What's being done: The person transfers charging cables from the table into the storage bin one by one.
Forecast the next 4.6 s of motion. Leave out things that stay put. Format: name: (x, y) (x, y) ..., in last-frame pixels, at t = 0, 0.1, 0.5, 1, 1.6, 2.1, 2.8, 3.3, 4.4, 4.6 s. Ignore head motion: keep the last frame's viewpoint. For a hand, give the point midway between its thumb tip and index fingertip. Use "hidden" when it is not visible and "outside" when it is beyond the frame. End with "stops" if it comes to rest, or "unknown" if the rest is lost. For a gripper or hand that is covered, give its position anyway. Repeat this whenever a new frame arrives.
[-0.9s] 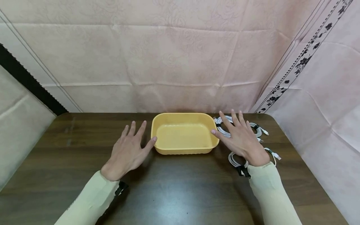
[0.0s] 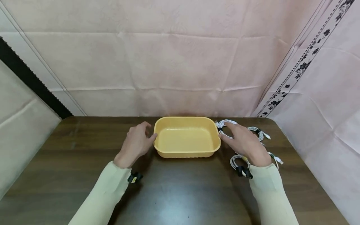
right hand: (220, 129) (220, 130) (222, 132) (226, 134) (231, 139) (235, 144) (238, 149) (240, 153) (240, 157) (240, 157)

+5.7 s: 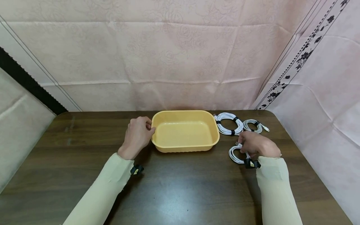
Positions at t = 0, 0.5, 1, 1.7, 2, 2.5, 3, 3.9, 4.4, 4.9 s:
small white coiled charging cable: (238, 154) (238, 153) (237, 151) (237, 148) (237, 146) (236, 144) (236, 141) (234, 137) (232, 134) (229, 133)
right hand: (239, 149) (238, 148) (237, 145) (236, 141) (236, 140) (236, 137) (236, 135) (235, 130) (234, 127) (231, 126)

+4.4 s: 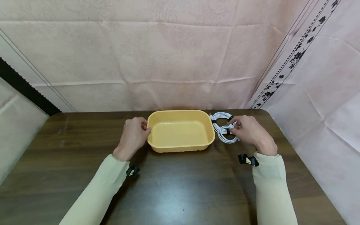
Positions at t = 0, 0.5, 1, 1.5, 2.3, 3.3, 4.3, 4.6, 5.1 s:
small white coiled charging cable: (228, 134) (225, 133) (224, 132) (222, 132) (218, 131) (214, 129) (208, 128) (206, 128) (203, 129)
right hand: (229, 127) (227, 126) (226, 125) (225, 125) (220, 124) (217, 122) (210, 121) (208, 121) (205, 121)

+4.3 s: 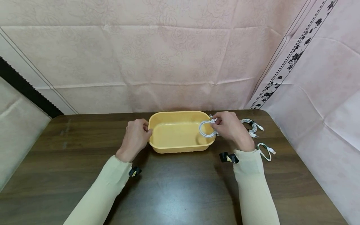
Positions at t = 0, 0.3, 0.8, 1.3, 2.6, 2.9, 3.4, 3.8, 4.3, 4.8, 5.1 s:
small white coiled charging cable: (208, 129) (206, 129) (203, 129) (200, 128) (192, 129) (190, 129) (187, 129) (183, 130) (180, 131) (177, 131) (174, 132)
right hand: (210, 122) (208, 121) (205, 122) (203, 122) (194, 122) (191, 123) (188, 123) (185, 124) (183, 124) (179, 126) (176, 127)

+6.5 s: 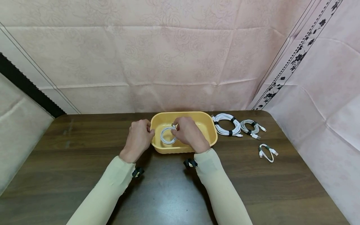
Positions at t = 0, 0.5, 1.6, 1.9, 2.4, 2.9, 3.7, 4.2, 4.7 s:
small white coiled charging cable: (169, 136) (169, 136) (166, 137) (165, 138) (164, 139) stops
right hand: (171, 129) (172, 129) (168, 131) (167, 131) (166, 134) (167, 136) (167, 137) (167, 138) (167, 134)

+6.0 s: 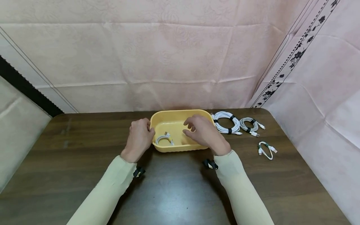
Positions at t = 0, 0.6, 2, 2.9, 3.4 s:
right hand: (184, 128) (192, 128) (208, 125) (216, 125) (222, 124)

